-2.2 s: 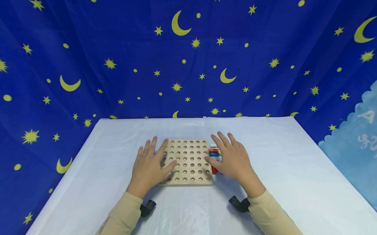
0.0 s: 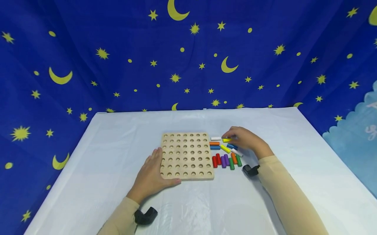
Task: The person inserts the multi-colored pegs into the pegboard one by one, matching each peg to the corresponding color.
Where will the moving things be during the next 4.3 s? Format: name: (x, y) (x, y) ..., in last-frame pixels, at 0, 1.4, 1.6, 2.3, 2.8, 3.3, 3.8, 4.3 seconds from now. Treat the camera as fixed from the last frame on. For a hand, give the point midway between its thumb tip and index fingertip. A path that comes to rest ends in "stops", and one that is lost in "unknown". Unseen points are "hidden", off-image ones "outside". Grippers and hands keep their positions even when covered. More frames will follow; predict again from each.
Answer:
yellow peg: (227, 140) (201, 129) (199, 128) (198, 130) stops
right hand: (224, 141) (198, 131) (197, 131) (196, 133) (197, 135) (215, 137) (221, 148) (221, 151)

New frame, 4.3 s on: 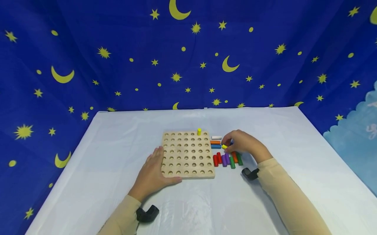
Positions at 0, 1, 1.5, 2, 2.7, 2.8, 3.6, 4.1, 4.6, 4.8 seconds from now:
yellow peg: (225, 147) (219, 135) (211, 131) (206, 129) stops
white peg: (216, 138) (216, 138) (216, 138) hidden hidden hidden (218, 136) (214, 134) (203, 136) (201, 136)
right hand: (222, 150) (216, 138) (208, 132) (203, 131) (204, 132) (206, 132) (215, 138) (211, 136) (201, 138) (198, 138)

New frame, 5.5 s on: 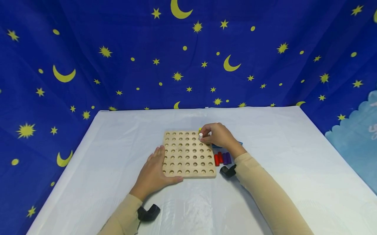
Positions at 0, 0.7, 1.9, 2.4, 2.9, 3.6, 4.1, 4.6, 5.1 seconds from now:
white peg: hidden hidden (239, 143) (222, 135) (210, 134) stops
right hand: (199, 139) (223, 139) (234, 145) (220, 137) (207, 135) (205, 136) (210, 136) (231, 138) (235, 142)

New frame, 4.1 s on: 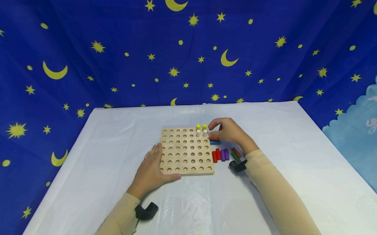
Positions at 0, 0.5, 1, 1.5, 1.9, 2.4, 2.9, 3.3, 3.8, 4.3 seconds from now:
blue peg: (234, 140) (234, 140) (234, 139) (231, 135) (224, 132) (206, 134) (199, 136) stops
right hand: (208, 133) (228, 135) (232, 139) (229, 137) (221, 134) (203, 137) (197, 140) stops

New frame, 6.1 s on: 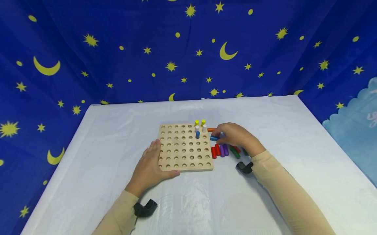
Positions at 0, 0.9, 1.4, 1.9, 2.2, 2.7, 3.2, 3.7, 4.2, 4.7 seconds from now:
blue peg: (214, 138) (209, 131) (205, 133) stops
orange peg: (211, 130) (211, 130) (211, 130) (211, 130) (211, 130) (212, 131) (212, 132) (214, 133) (207, 132) (200, 139)
right hand: (212, 141) (207, 135) (203, 134) (202, 135) (204, 135) (212, 131) (212, 133) (211, 135) (204, 135) (197, 141)

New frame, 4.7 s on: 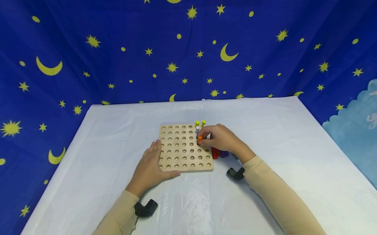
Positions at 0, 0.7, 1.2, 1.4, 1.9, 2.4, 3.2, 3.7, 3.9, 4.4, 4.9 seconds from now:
orange peg: (237, 149) (237, 149) (237, 149) (237, 149) (236, 147) (236, 146) (232, 142) (219, 137) (212, 138) (206, 139) (206, 141)
right hand: (197, 141) (198, 142) (221, 140) (229, 143) (234, 147) (233, 145) (229, 144) (217, 140) (210, 140) (204, 141) (206, 142)

